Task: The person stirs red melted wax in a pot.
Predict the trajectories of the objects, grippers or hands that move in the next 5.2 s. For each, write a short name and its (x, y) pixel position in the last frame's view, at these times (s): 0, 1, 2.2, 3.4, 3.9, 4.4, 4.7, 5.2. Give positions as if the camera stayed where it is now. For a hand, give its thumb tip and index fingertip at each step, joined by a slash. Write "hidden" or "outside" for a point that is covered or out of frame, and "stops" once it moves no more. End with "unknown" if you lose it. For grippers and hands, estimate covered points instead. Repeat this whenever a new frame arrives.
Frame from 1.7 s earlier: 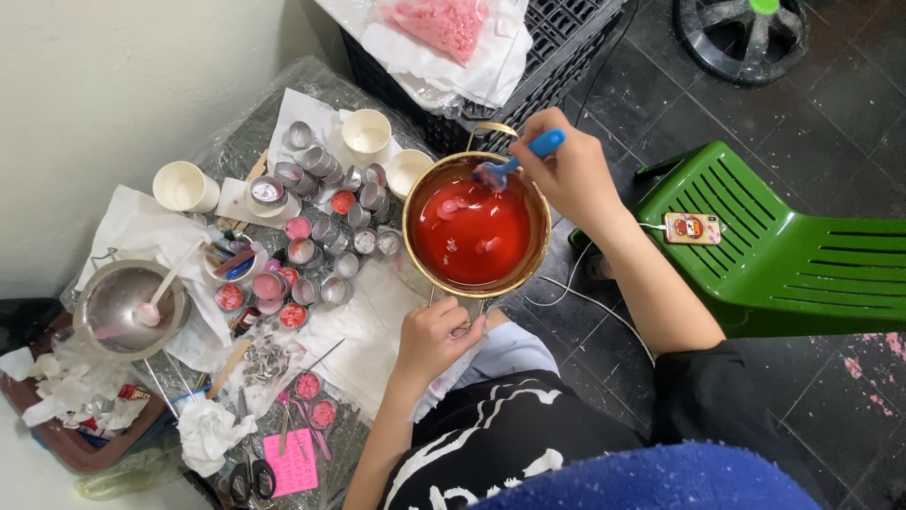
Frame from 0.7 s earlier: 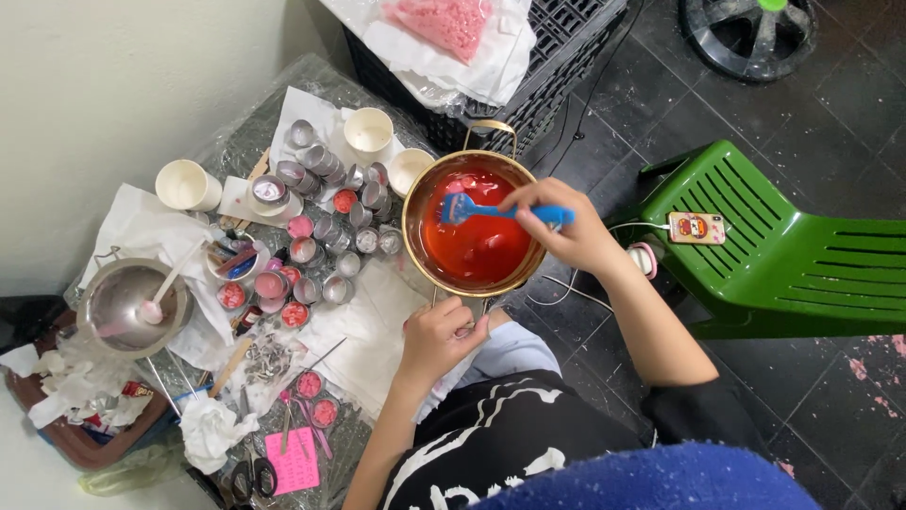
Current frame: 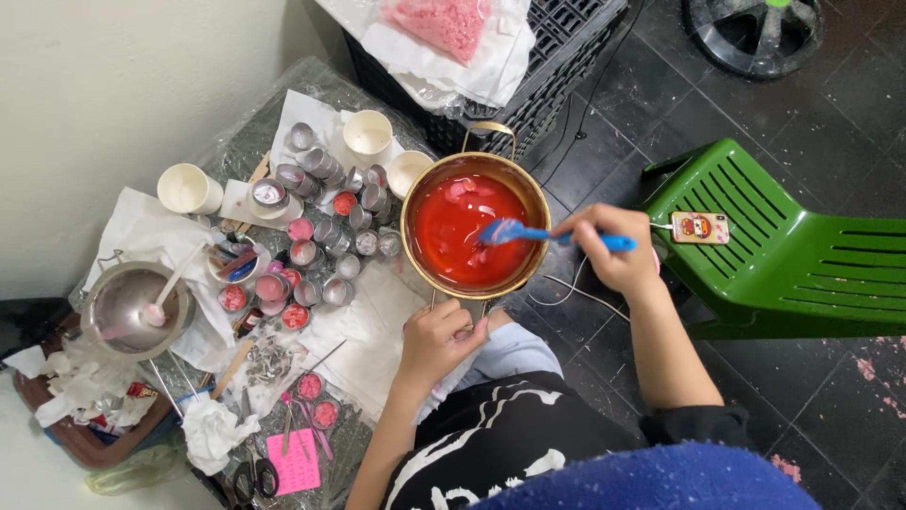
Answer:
blue silicone spatula: (552, 237) (544, 221) (539, 228) (542, 208) (535, 230) (518, 222) (513, 224) (537, 205)
right hand: (579, 223)/(570, 233) (565, 219)/(552, 223) (560, 199)/(547, 219) (563, 182)/(553, 206) (553, 194)/(545, 221) (536, 205)/(526, 220) (529, 207)/(521, 222) (554, 178)/(543, 202)

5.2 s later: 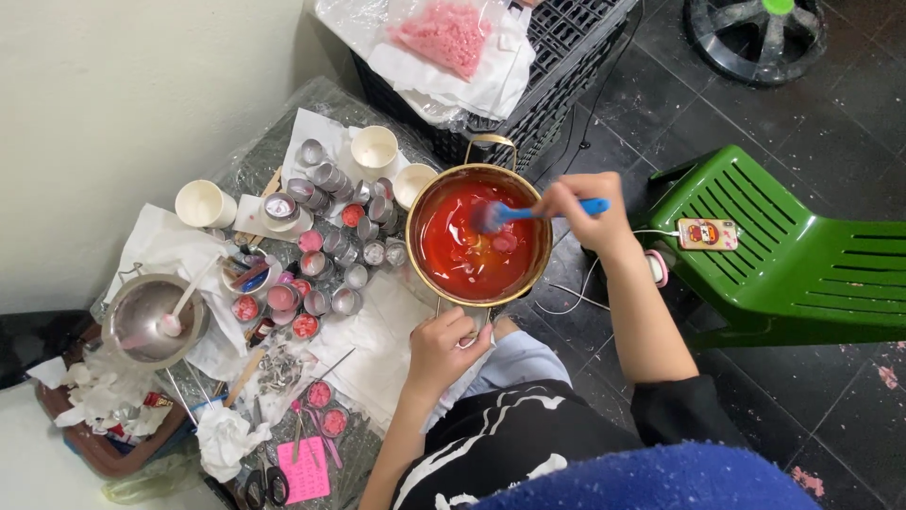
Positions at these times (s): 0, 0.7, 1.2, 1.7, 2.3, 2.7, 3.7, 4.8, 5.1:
blue silicone spatula: (538, 213) (576, 222) (532, 204) (512, 179) (487, 190) (477, 180) (528, 181) (515, 190) (540, 189)
right hand: (554, 186)/(544, 209) (591, 199)/(579, 219) (541, 201)/(555, 198) (513, 181)/(522, 173) (489, 203)/(489, 194) (477, 190)/(477, 179) (537, 175)/(541, 169) (534, 192)/(535, 187) (554, 188)/(557, 177)

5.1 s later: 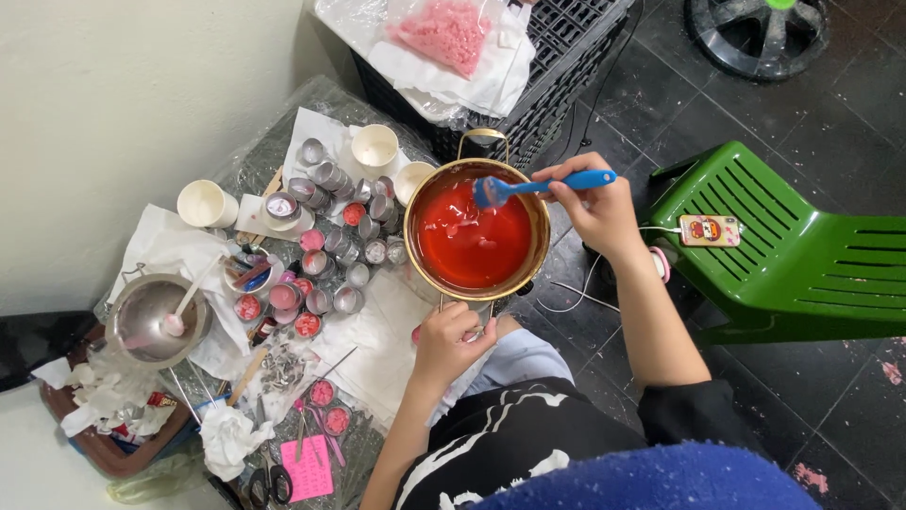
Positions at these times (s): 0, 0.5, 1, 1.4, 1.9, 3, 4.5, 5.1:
blue silicone spatula: (541, 186) (547, 203) (532, 243) (514, 221) (520, 263) (560, 226) (549, 226) (595, 227)
gold two-handled pot: (477, 229) (478, 229) (475, 228) (475, 227) (476, 228) (471, 232) (474, 256) (474, 256)
left hand: (492, 322)/(466, 338) (498, 324)/(468, 339) (499, 324)/(472, 333) (500, 323)/(470, 340) (502, 327)/(471, 341) (469, 326)/(448, 337) (319, 347)/(310, 335) (342, 306)/(334, 301)
right hand: (555, 184)/(558, 173) (545, 209)/(547, 194) (524, 229)/(537, 217) (528, 224)/(537, 215) (538, 253)/(535, 267) (597, 215)/(599, 219) (579, 250)/(566, 258) (634, 272)/(609, 280)

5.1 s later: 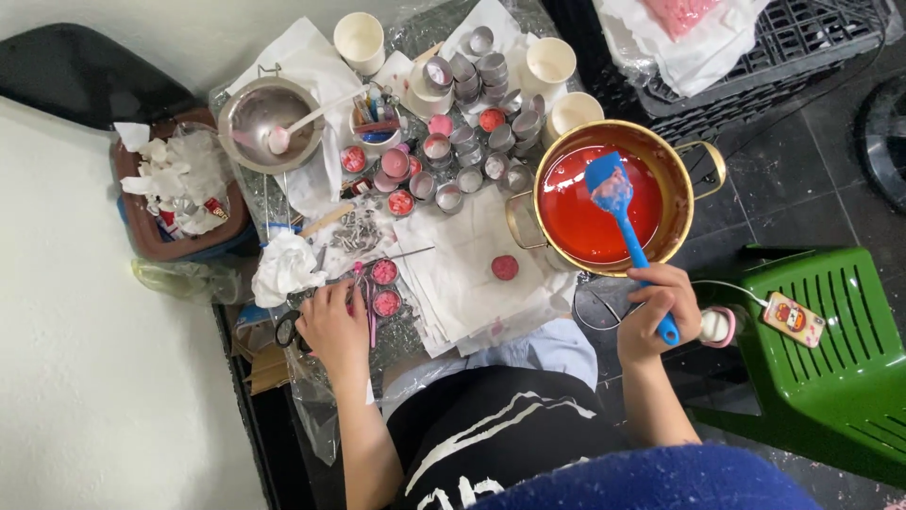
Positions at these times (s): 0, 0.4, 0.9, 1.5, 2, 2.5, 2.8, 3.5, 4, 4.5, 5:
blue silicone spatula: (630, 241) (604, 254) (552, 269) (535, 277) (526, 272) (529, 267) (529, 267) (524, 268) (529, 279) (528, 285) (533, 276)
thin metal scraping tool: hidden hidden (428, 315) (470, 263) (479, 260) (483, 260) (490, 259) (498, 265) (466, 256) (501, 269) (490, 265)
left hand: (356, 289)/(349, 283) (341, 314)/(335, 310) (428, 312)/(430, 302) (462, 274)/(466, 258) (464, 280)/(469, 268) (464, 287)/(471, 271) (475, 288)/(478, 272) (488, 299)/(488, 273) (460, 284)/(458, 267) (489, 296)/(490, 281) (479, 295)/(480, 275)
right hand: (667, 292)/(636, 296) (649, 295)/(620, 306) (639, 314)/(590, 314) (624, 318)/(578, 320) (620, 304)/(576, 312) (625, 297)/(587, 313) (621, 297)/(584, 315) (617, 284)/(587, 307) (625, 296)/(587, 321) (624, 294)/(586, 320) (637, 287)/(597, 311)

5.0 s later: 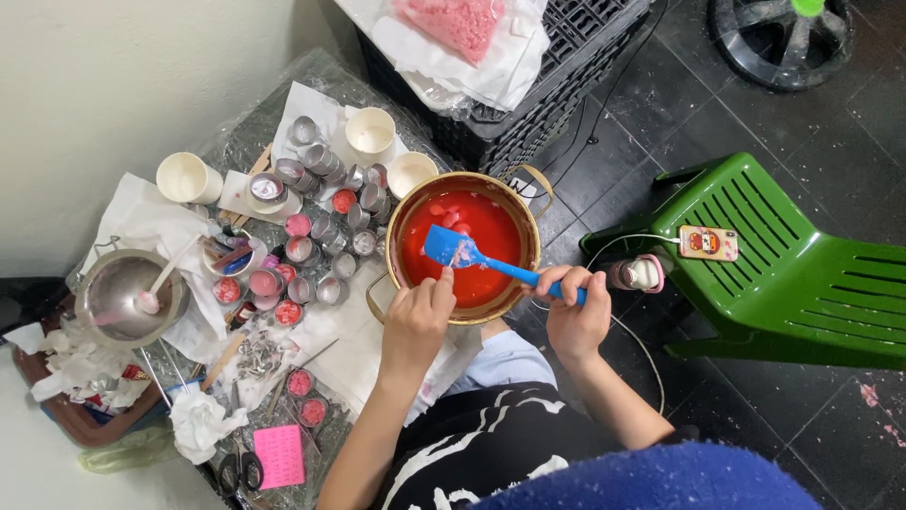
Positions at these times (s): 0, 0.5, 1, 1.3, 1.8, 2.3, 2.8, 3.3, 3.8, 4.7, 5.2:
blue silicone spatula: (503, 268) (499, 265) (504, 255) (500, 254) (508, 261) (505, 267) (515, 261) (513, 259) (518, 254) (507, 250) (514, 240)
thin metal scraping tool: (453, 261) (467, 261) (444, 257) (477, 261) (467, 264) (451, 252) (449, 247) (451, 249) (443, 250) (429, 244) (432, 238)
left hand: (449, 290)/(448, 271) (464, 292)/(462, 268) (438, 282)/(432, 267) (470, 281)/(470, 268) (459, 279)/(455, 273) (448, 269)/(442, 275) (443, 263)/(437, 268) (444, 265)/(438, 274) (437, 267)/(432, 274) (423, 266)/(419, 269) (425, 260)/(424, 260)
right hand: (606, 274)/(567, 301) (597, 268)/(562, 297) (613, 273)/(551, 285) (609, 274)/(546, 284) (593, 280)/(560, 297) (593, 288)/(556, 307) (606, 285)/(566, 302) (610, 283)/(571, 302) (614, 277)/(577, 296) (552, 280)/(553, 278) (579, 270)/(578, 270)

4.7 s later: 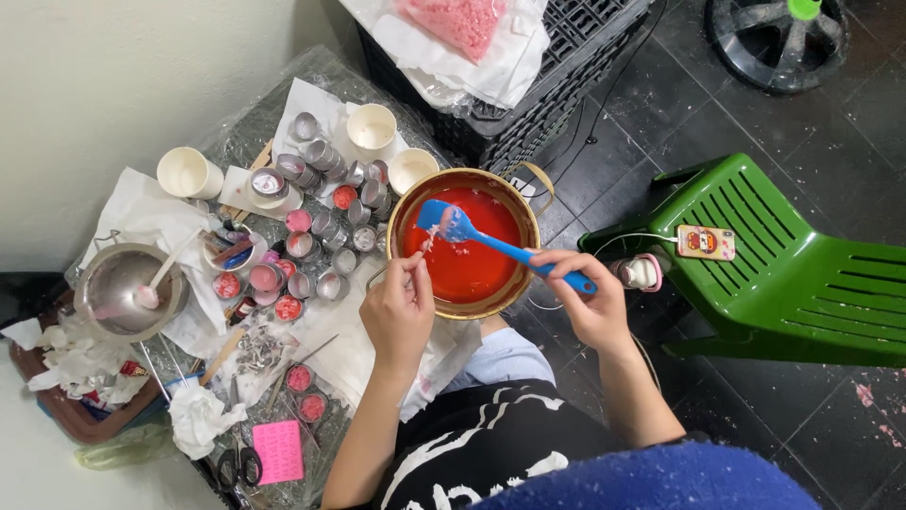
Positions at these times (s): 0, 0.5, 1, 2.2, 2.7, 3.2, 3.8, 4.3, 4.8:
blue silicone spatula: (505, 248) (512, 238) (508, 242) (505, 251) (508, 256) (530, 245) (513, 254) (517, 262) (520, 249)
thin metal scraping tool: (428, 242) (431, 236) (448, 243) (428, 242) (451, 247) (440, 242) (442, 247) (439, 243) (442, 238)
left hand: (422, 264)/(418, 266) (424, 258)/(422, 257) (429, 271)/(436, 250) (431, 254)/(424, 263) (449, 261)/(442, 273) (437, 258)/(429, 265) (439, 258)/(431, 265) (434, 255)/(428, 257) (431, 257)/(426, 262)
right hand: (551, 279)/(551, 276) (577, 268)/(576, 268) (574, 265)/(576, 266) (568, 268)/(583, 278) (573, 278)/(591, 288) (589, 268)/(609, 279) (572, 290)/(597, 308) (578, 302)/(601, 323) (576, 293)/(601, 314)

